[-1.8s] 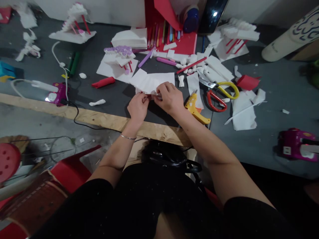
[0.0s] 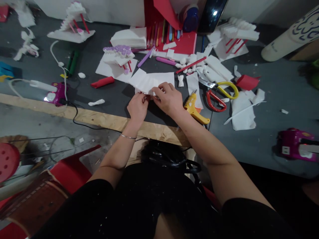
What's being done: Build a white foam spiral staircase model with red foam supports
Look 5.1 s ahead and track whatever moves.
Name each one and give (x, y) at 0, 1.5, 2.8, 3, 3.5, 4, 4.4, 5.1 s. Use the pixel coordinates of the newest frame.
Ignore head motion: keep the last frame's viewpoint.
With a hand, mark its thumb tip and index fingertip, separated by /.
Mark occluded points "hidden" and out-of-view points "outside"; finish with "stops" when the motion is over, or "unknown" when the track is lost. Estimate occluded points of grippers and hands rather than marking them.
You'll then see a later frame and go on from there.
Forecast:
white foam staircase model with red supports: (151, 83) (155, 77) (153, 64) (153, 64) (152, 64) (152, 64) (151, 64) (153, 67)
yellow hot glue gun: (193, 108) (193, 108) (193, 108) (193, 108) (190, 105) (180, 104) (219, 104) (263, 102)
left hand: (146, 99)/(147, 102) (139, 91)/(138, 88) (141, 73)/(146, 67) (139, 75)/(146, 68) unknown
right hand: (156, 96)/(152, 92) (179, 100)/(174, 101) (211, 97)/(207, 92) (212, 97)/(209, 92) (193, 115)/(192, 108) (183, 113)/(184, 105) (212, 115)/(218, 106) (247, 115)/(257, 107)

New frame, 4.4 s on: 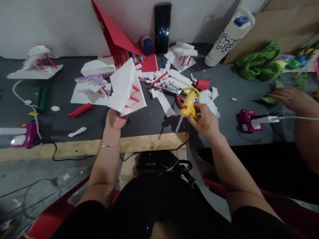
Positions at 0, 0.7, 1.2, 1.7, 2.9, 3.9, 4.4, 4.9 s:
white foam staircase model with red supports: (126, 88) (128, 89) (127, 91) (125, 91) (133, 94) (141, 91) (147, 92) (153, 93)
yellow hot glue gun: (189, 107) (219, 98) (201, 102) (204, 105) (209, 114) stops
left hand: (119, 103)/(120, 97) (119, 99)/(121, 92) (116, 99)/(123, 91) (113, 100)/(117, 92) (122, 102)/(124, 103) (127, 88)/(125, 97) unknown
right hand: (188, 117)/(190, 108) (213, 109)/(217, 101) (202, 109)/(204, 102) (201, 114)/(203, 106) (161, 108)/(158, 105) (169, 76)/(165, 83) (164, 82)/(164, 91) (168, 80)/(174, 91)

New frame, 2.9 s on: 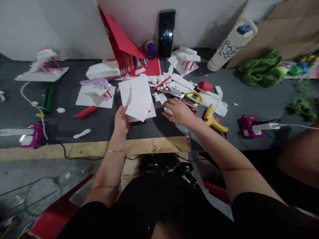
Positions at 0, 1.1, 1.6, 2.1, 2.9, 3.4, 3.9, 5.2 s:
white foam staircase model with red supports: (137, 98) (144, 96) (150, 96) (156, 97) (146, 95) (136, 97) (139, 109) (136, 100)
left hand: (125, 105)/(127, 106) (132, 93)/(129, 101) unknown
right hand: (163, 112)/(161, 109) (173, 82)/(167, 88) (167, 88)/(167, 95) (171, 86)/(177, 96) (148, 110)/(151, 113) (142, 118)/(145, 123) (163, 99)/(161, 99) (159, 100)/(161, 97)

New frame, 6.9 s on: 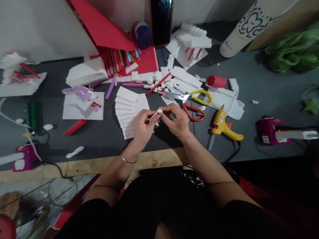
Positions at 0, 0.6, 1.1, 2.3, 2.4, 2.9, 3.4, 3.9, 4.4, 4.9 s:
red-handled scissors: (189, 110) (186, 104) (187, 104) (187, 77) (187, 79) (192, 86) stops
yellow-handled scissors: (198, 97) (198, 97) (193, 99) (209, 87) (206, 87) stops
long red foam stick: (159, 84) (159, 84) (159, 84) (172, 70) (171, 74) (176, 72) stops
small crumpled white foam scrap: (158, 115) (159, 118) (161, 120) (163, 121) (165, 122) (166, 127) (164, 128) (163, 128) (162, 126) (163, 121)
left hand: (160, 115)/(157, 116) (159, 117)/(157, 118) (161, 119)/(161, 119) (166, 121)/(165, 122) (167, 122)/(167, 122) (167, 130)/(166, 129) (165, 129)/(164, 127) (163, 129)/(163, 128) (163, 128)/(163, 127) (165, 120)/(164, 116)
right hand: (159, 113)/(158, 112) (189, 106)/(181, 97) (190, 107)/(192, 99) (179, 78)/(177, 73) (172, 84)/(168, 81) (150, 108)/(144, 108) (155, 105)/(146, 102) (164, 104)/(161, 101) (170, 90)/(172, 90) (169, 92)/(172, 87)

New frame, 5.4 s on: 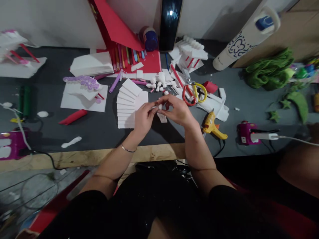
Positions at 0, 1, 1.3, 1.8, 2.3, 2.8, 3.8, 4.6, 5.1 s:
round white foam bud: (160, 106) (164, 110) (161, 106) (162, 109) (164, 109) (154, 102) (154, 108) (151, 109) (150, 109)
left hand: (158, 107)/(158, 105) (163, 112)/(158, 114) (161, 107)/(157, 111) (163, 110)/(161, 113) (164, 111)/(165, 113) (155, 103)/(156, 108) (164, 110)/(158, 110) (162, 107)/(157, 111) (162, 108)/(154, 113)
right hand: (157, 111)/(157, 105) (160, 114)/(159, 110) (158, 113)/(156, 105) (156, 112)/(161, 109) (164, 115)/(156, 108) (164, 102)/(164, 100) (161, 112)/(160, 110) (159, 110)/(161, 109) (160, 110)/(162, 110)

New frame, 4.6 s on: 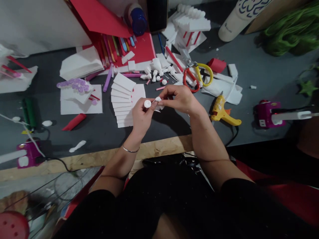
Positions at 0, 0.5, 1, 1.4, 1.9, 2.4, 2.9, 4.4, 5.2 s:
round white foam bud: (148, 104) (146, 104) (143, 101) (144, 102) (143, 102) (142, 103) (138, 101) (143, 103) (141, 103)
small white foam petal: (158, 99) (158, 100) (153, 99) (154, 99) (153, 99) (152, 96) (147, 95) (151, 96) (151, 98)
left hand: (158, 100)/(155, 105) (159, 101)/(152, 107) (157, 101)/(151, 102) (153, 101)/(151, 102) (154, 100)/(151, 104) (154, 100)/(150, 105) (149, 97)/(146, 103) (150, 99)/(148, 105) (151, 99)/(150, 102)
right hand: (155, 105)/(159, 102) (156, 104)/(160, 103) (156, 99)/(155, 102) (155, 101)/(154, 99) (153, 101)/(154, 100) (154, 97)/(156, 99) (152, 99)/(150, 101) (152, 99)/(155, 101) (151, 100)/(151, 100)

